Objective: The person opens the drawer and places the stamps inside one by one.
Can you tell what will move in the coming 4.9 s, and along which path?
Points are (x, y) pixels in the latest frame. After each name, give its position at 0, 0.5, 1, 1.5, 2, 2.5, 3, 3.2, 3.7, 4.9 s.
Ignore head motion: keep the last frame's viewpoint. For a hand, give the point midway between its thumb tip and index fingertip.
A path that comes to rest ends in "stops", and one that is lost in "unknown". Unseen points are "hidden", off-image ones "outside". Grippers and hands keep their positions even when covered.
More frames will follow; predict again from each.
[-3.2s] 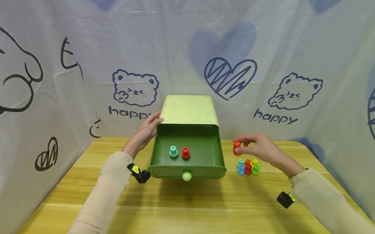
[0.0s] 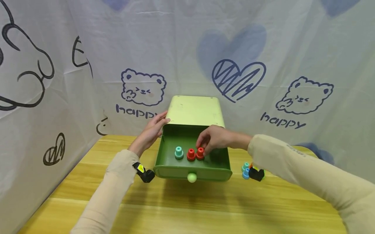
green drawer with round knob: (193, 161) (193, 161) (193, 161) (193, 161) (192, 161) (193, 158) (193, 146) (193, 142) (194, 136) (195, 133)
right hand: (199, 150) (199, 144) (203, 164) (195, 183) (190, 180) (190, 174) (190, 157) (190, 152) (191, 143) (193, 138)

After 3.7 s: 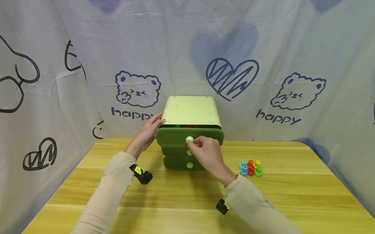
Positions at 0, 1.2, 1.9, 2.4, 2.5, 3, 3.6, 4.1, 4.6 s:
green drawer with round knob: (185, 151) (185, 151) (187, 149) (188, 150) (188, 151) (190, 156) (190, 163) (189, 169) (189, 173)
right hand: (187, 143) (189, 137) (187, 155) (187, 158) (186, 158) (187, 166) (186, 178) (185, 188) (185, 196)

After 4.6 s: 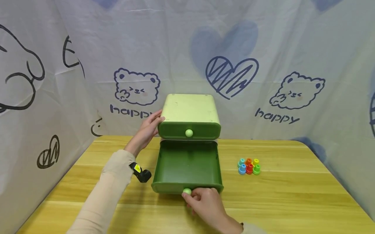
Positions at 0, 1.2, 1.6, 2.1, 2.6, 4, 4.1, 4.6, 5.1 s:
green stamp: (257, 170) (257, 170) (257, 170) (257, 170) (256, 170) (262, 162) (260, 159) (239, 157) (225, 154)
right hand: (183, 194) (220, 173) (240, 162) (251, 161) (251, 164) (256, 160) (254, 158) (234, 154) (220, 151)

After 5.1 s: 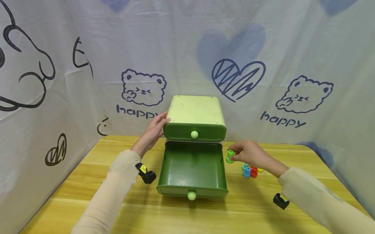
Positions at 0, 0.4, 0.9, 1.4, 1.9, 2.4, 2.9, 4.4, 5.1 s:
green stamp: (230, 157) (225, 155) (209, 158) (193, 164) (183, 166) (175, 170) stops
right hand: (225, 153) (219, 152) (205, 157) (191, 162) (180, 165) (174, 167) (176, 162) (241, 149) (252, 162)

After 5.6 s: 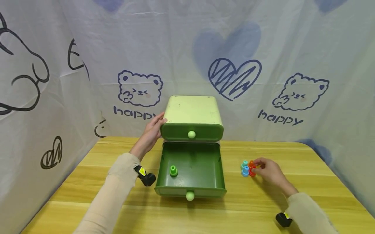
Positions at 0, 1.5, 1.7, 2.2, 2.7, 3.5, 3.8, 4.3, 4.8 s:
red stamp: (253, 172) (257, 170) (256, 168) (248, 166) (241, 165) (233, 160) (227, 159) (216, 159) (205, 159)
right hand: (248, 165) (250, 168) (249, 166) (242, 164) (236, 163) (230, 159) (224, 158) (214, 158) (204, 159)

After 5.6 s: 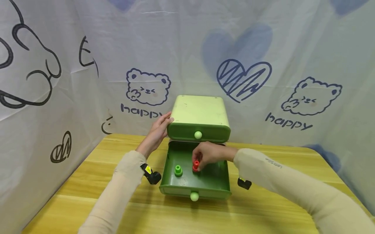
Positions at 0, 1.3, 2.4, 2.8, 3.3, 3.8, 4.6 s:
red stamp: (196, 166) (189, 171) stops
right hand: (195, 165) (193, 163) (240, 158) (245, 162) (246, 167) (245, 170) (244, 170)

